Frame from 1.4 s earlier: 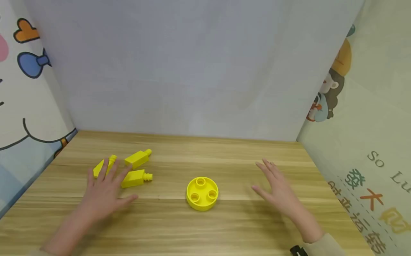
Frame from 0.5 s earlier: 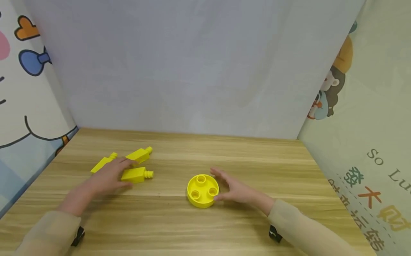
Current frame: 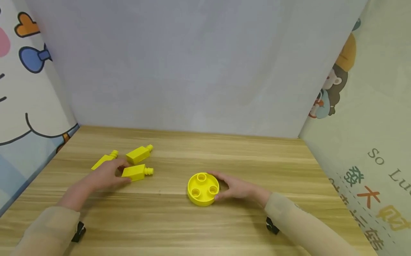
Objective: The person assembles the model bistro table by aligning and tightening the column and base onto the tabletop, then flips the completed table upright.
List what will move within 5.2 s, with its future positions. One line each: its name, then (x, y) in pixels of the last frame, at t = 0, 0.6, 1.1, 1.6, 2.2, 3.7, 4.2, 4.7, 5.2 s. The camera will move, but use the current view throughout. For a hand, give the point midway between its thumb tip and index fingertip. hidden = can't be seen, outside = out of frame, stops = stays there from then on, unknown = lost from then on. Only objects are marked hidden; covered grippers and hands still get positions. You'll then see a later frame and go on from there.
yellow table leg with threaded tip: (137, 173) (146, 165) (160, 159) (177, 164) (192, 178) (192, 189) (192, 187) (190, 184) (192, 183)
left hand: (133, 173) (140, 163) (154, 158) (176, 162) (191, 173) (194, 182) (192, 182) (188, 175) (190, 171)

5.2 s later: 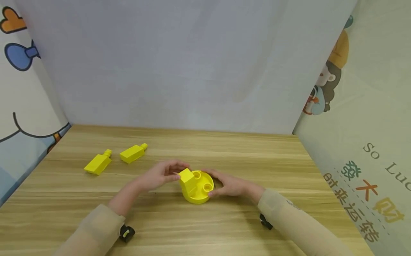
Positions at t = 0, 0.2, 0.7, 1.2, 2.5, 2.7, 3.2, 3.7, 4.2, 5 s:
yellow table leg with threaded tip: (187, 181) (188, 181) (188, 181) (190, 181) (193, 182) (195, 184) (194, 188) (194, 188) (193, 188) (188, 188)
left hand: (185, 169) (186, 170) (187, 177) (188, 176) (194, 177) (194, 178) (193, 180) (194, 179) (194, 184) (189, 180)

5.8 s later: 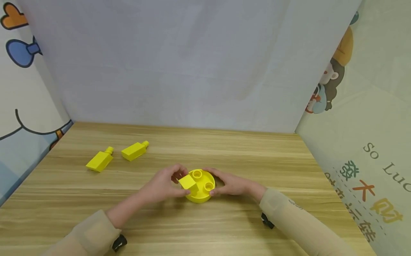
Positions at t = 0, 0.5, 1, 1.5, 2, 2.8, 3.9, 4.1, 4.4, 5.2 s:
round yellow tabletop with three sockets: (200, 186) (199, 186) (199, 186) (199, 186) (199, 186) (203, 183) (204, 176) stops
yellow table leg with threaded tip: (189, 185) (189, 185) (189, 185) (189, 185) (190, 184) (203, 186) (214, 177) (214, 175) (215, 173) (215, 171)
yellow table leg with threaded tip: (135, 151) (135, 151) (135, 151) (135, 150) (138, 149) (143, 147) (176, 155) (181, 156) (186, 159) (193, 164)
left hand: (188, 181) (187, 180) (159, 155) (137, 147) (135, 148) (143, 145) (175, 152) (181, 153) (187, 155) (194, 159)
right hand: (203, 177) (203, 177) (198, 174) (184, 178) (184, 180) (200, 181) (214, 171) (214, 169) (215, 166) (214, 166)

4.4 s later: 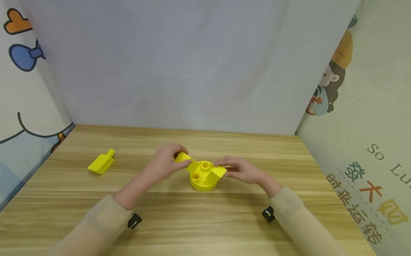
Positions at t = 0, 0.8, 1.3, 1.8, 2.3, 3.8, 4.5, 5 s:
yellow table leg with threaded tip: (187, 162) (194, 166) (195, 166) (195, 167) (194, 166) (197, 166) (198, 167) (200, 170)
left hand: (188, 157) (195, 161) (197, 161) stops

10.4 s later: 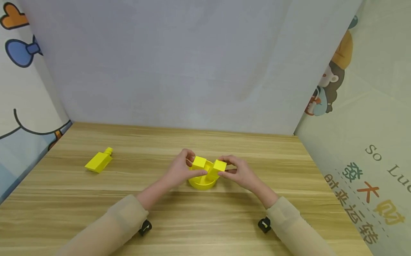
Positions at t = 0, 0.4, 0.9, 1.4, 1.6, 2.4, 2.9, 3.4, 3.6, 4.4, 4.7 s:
left hand: (199, 162) (198, 164) (198, 167) (200, 167) (203, 166) (200, 170) (195, 168) (196, 166) (195, 168) (193, 166) (183, 160)

